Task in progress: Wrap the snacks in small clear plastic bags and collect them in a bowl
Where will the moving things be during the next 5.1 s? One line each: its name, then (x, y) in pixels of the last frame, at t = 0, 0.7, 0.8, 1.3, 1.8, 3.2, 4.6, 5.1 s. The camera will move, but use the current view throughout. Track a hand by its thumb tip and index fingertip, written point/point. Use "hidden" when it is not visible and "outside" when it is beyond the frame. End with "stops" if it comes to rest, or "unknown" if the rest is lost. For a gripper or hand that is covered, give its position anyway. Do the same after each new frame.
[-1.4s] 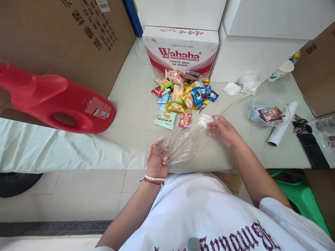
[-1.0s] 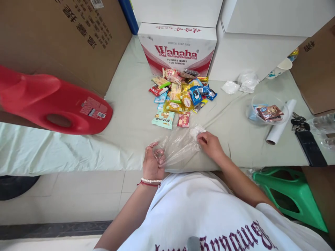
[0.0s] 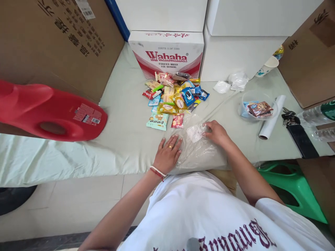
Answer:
clear plastic bag: (198, 146) (205, 141) (208, 141) (199, 147) (199, 145) (191, 145) (190, 139) (193, 142)
clear plastic bag: (195, 133) (195, 133) (195, 133) (195, 133) (219, 126) (228, 124) stops
yellow snack packet: (180, 102) (180, 102) (180, 102) (180, 102) (180, 102) (180, 102) (194, 142) (191, 142)
left hand: (180, 150)/(182, 139) (182, 147)/(188, 144) (192, 145)/(200, 139) (181, 153)/(178, 139) (185, 153)/(182, 140) (175, 170)/(179, 151) (187, 148)/(194, 143) (166, 132)/(161, 126)
right hand: (204, 133)/(203, 128) (230, 116)/(229, 115) (234, 118)/(233, 116) (208, 132)/(208, 129) (224, 129)/(225, 128) (207, 172)/(200, 155) (190, 132)/(188, 134) (195, 152)/(183, 150)

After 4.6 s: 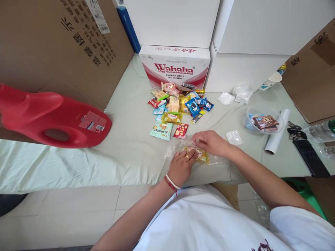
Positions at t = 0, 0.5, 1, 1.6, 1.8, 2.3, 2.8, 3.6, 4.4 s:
clear plastic bag: (195, 152) (198, 155) (204, 151) (190, 150) (186, 149) (228, 133) (258, 112) stops
clear plastic bag: (234, 137) (234, 137) (234, 137) (234, 137) (234, 137) (234, 137) (234, 137) (218, 146) (200, 156)
yellow snack packet: (198, 154) (195, 154) (196, 151) (190, 150) (186, 149) (228, 133) (257, 112) stops
left hand: (191, 159)/(198, 154) (170, 143)/(164, 136) (195, 156)/(202, 155) (194, 159)/(198, 157) (182, 156)/(183, 147) (188, 162)/(186, 153) (167, 162)/(166, 158) (188, 156)/(190, 154) (192, 152)/(194, 151)
right hand: (194, 143)/(192, 145) (198, 164)/(186, 161) (198, 169)/(190, 167) (197, 148)/(194, 151) (191, 151)/(187, 149) (236, 135)/(238, 126) (264, 114)/(266, 110) (219, 143)/(218, 142) (205, 149)/(206, 148)

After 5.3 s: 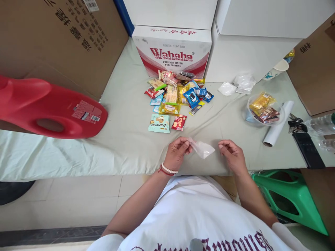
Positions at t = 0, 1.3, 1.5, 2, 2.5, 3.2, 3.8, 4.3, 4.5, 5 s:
clear plastic bag: (203, 149) (200, 138) (206, 135) (205, 144) (232, 151) (200, 146) (200, 145) (205, 149) (201, 145) (194, 148)
left hand: (190, 142)/(190, 143) (184, 143)/(187, 140) (186, 144)/(190, 140) (178, 139)/(178, 139) (190, 168)/(188, 170) (191, 137)/(184, 139) (186, 138)/(174, 133) (204, 138)/(201, 139) (193, 138)/(189, 139) (188, 140)/(187, 142)
right hand: (219, 145)/(218, 145) (220, 142)/(219, 143) (228, 143)/(227, 143) (237, 135)/(238, 135) (239, 131)/(241, 130) (222, 130)/(219, 130) (209, 135)/(208, 137) (203, 143)/(201, 143) (207, 139)/(205, 139) (197, 138)/(197, 140)

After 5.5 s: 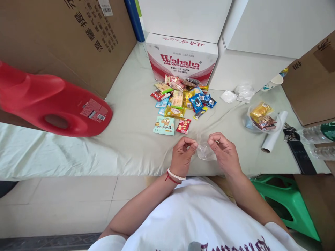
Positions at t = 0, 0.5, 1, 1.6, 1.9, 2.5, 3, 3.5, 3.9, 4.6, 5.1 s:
clear plastic bag: (205, 148) (203, 154) (205, 149) (201, 148) (200, 147) (206, 151) (206, 151) (206, 151) (206, 151) (206, 151) (203, 152)
blue snack packet: (197, 102) (197, 102) (197, 102) (197, 102) (197, 102) (197, 102) (197, 102) (200, 96) (219, 104) (199, 151) (204, 149)
left hand: (199, 143)/(195, 145) (179, 138)/(173, 141) (191, 154)/(199, 145) (169, 165)/(179, 161) (180, 154)/(185, 149) (187, 158)/(183, 140) (187, 162)/(185, 143) (189, 164)/(185, 143) (190, 167)/(183, 141) (188, 167)/(180, 140) (179, 182)/(190, 175)
right hand: (209, 141)/(208, 144) (227, 139)/(229, 143) (216, 135)/(218, 138) (222, 128)/(222, 132) (220, 126)/(220, 130) (221, 150)/(221, 149) (202, 109)/(205, 107) (201, 103)/(205, 93) (214, 112)/(216, 106) (206, 155)/(201, 148) (228, 179)/(215, 165)

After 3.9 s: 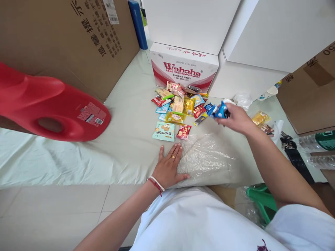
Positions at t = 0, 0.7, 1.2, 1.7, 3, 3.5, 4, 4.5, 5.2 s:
clear plastic bag: (208, 158) (208, 158) (204, 159) (204, 155) (206, 151) (201, 155) (202, 155) (206, 151) (194, 151)
blue snack packet: (221, 112) (200, 158) (205, 156) (205, 156) (206, 154) (202, 155) (200, 155) (203, 150) (194, 151)
left hand: (190, 175)/(183, 148) (189, 175)/(181, 147) (179, 191)/(191, 184) (176, 159)/(176, 162) (199, 161)/(205, 154) (185, 160)/(193, 158) (188, 157)/(185, 159) (205, 161)/(209, 154) unknown
right hand: (215, 119)/(218, 113) (207, 163)/(201, 154) (230, 188)/(217, 174) (228, 159)/(224, 161) (203, 138)/(201, 140) (208, 162)/(196, 159) (206, 163)/(195, 162) (216, 154)/(213, 147) (197, 155)/(191, 150)

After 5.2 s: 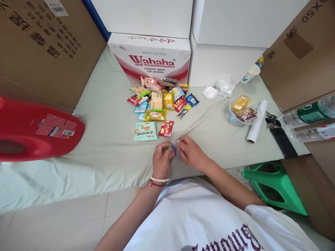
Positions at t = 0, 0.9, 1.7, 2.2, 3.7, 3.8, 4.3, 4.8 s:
clear plastic bag: (175, 148) (245, 112) (233, 114) (229, 112) (237, 114) stops
blue snack packet: (175, 148) (246, 112) (234, 114) (230, 112) (237, 114) stops
folded clear plastic bag: (210, 92) (210, 92) (210, 92) (210, 92) (182, 157) (182, 155) (173, 158) (177, 153)
folded clear plastic bag: hidden hidden hidden hidden (182, 138) (182, 138) (192, 128) (193, 103)
right hand: (180, 151)/(174, 147) (253, 105)/(247, 105) (231, 108)/(234, 107) (235, 109)/(233, 110) (185, 156)/(186, 158) (186, 147)/(186, 148) (195, 129)/(193, 127) (180, 162)/(179, 162)

